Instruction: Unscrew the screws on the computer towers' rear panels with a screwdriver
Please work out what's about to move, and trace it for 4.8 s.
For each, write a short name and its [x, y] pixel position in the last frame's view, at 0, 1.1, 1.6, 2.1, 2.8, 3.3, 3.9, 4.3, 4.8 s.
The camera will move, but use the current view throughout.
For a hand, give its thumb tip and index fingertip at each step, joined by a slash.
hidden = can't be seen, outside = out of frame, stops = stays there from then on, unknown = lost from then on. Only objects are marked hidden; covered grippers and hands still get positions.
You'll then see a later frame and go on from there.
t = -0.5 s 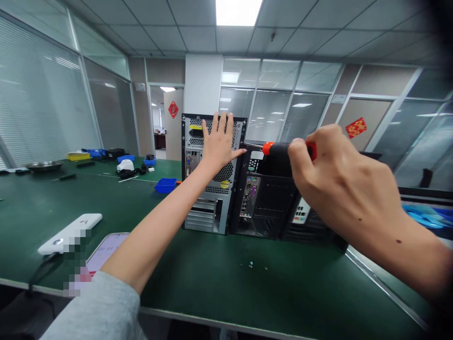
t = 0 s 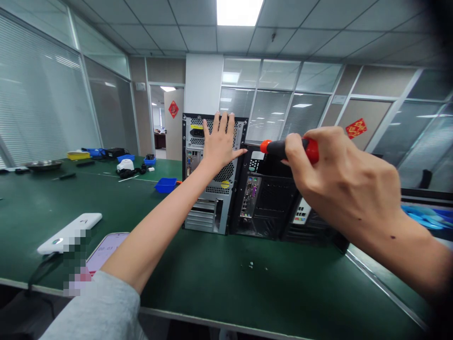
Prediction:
red and black screwdriver: [274, 148] [271, 150] [270, 149] [270, 149] [271, 151] [273, 153] [266, 150] [266, 144] [260, 148]
right hand: [302, 159]/[282, 143] [283, 165]/[274, 143] [279, 163]/[275, 142] [280, 160]/[280, 143] [273, 157]/[298, 163] [272, 156]/[296, 163] [306, 162]/[277, 161] [304, 146]/[278, 147] [283, 159]/[259, 152]

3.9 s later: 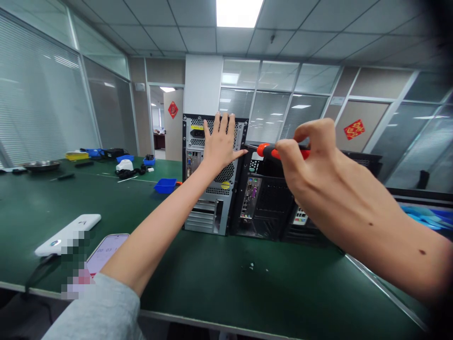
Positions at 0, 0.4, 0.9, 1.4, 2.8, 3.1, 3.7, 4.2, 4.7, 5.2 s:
right hand: [312, 165]/[281, 163] [310, 148]/[282, 149] [287, 161]/[262, 153] [291, 163]/[270, 150] [277, 166]/[287, 161] [278, 165]/[289, 155] [288, 163]/[280, 147] [311, 163]/[283, 159] [298, 160]/[274, 141] [298, 162]/[275, 144]

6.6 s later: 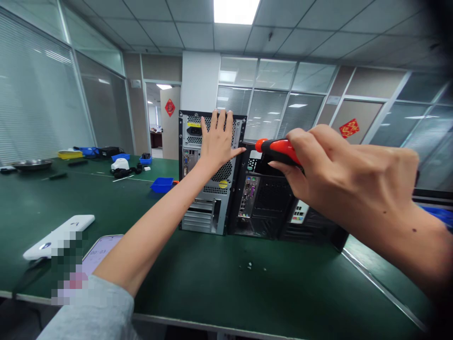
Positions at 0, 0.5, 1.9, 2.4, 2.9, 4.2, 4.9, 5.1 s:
red and black screwdriver: [271, 148] [270, 149] [268, 147] [256, 151] [259, 142] [266, 145] stops
right hand: [278, 161]/[287, 141] [272, 162]/[293, 149] [265, 156]/[292, 150] [261, 162]/[254, 150] [297, 148]/[265, 145] [279, 154]/[272, 139] [272, 156]/[275, 138] [271, 156]/[269, 136]

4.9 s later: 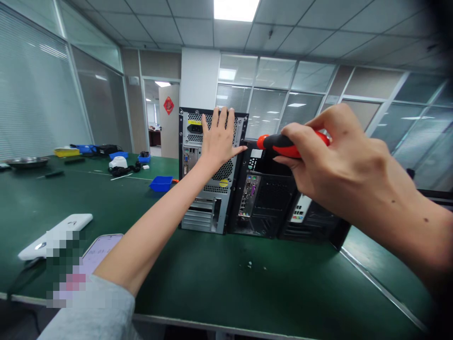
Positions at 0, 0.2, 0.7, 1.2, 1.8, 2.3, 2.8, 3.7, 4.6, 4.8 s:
right hand: [281, 154]/[283, 135] [281, 154]/[277, 133] [276, 154]/[289, 138] [276, 154]/[295, 138] [275, 156]/[291, 133] [299, 157]/[279, 154] [304, 150]/[279, 135] [300, 156]/[287, 141] [284, 159]/[295, 142] [281, 158]/[294, 148]

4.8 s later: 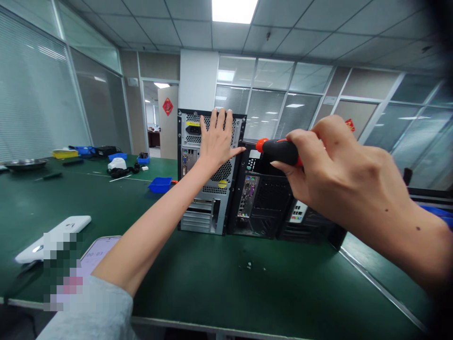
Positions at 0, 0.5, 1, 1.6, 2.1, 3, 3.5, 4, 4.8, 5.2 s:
right hand: [277, 160]/[290, 149] [275, 160]/[290, 150] [274, 156]/[288, 147] [277, 155]/[286, 134] [308, 157]/[297, 146] [294, 155]/[276, 141] [295, 165]/[262, 149] [297, 161]/[269, 142] [287, 156]/[280, 142] [276, 157]/[287, 140]

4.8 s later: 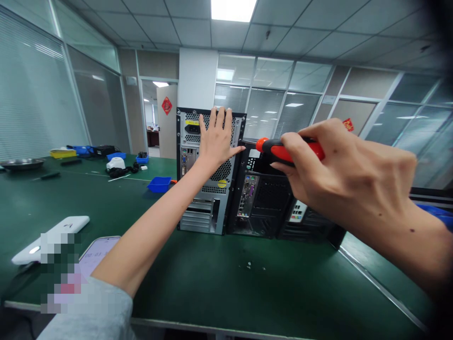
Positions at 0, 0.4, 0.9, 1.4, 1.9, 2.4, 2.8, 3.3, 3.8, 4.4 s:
right hand: [289, 156]/[282, 141] [278, 157]/[289, 139] [280, 158]/[291, 140] [274, 155]/[294, 151] [270, 160]/[286, 141] [287, 166]/[279, 159] [298, 159]/[291, 151] [304, 161]/[273, 152] [297, 160]/[272, 151] [298, 161]/[283, 148]

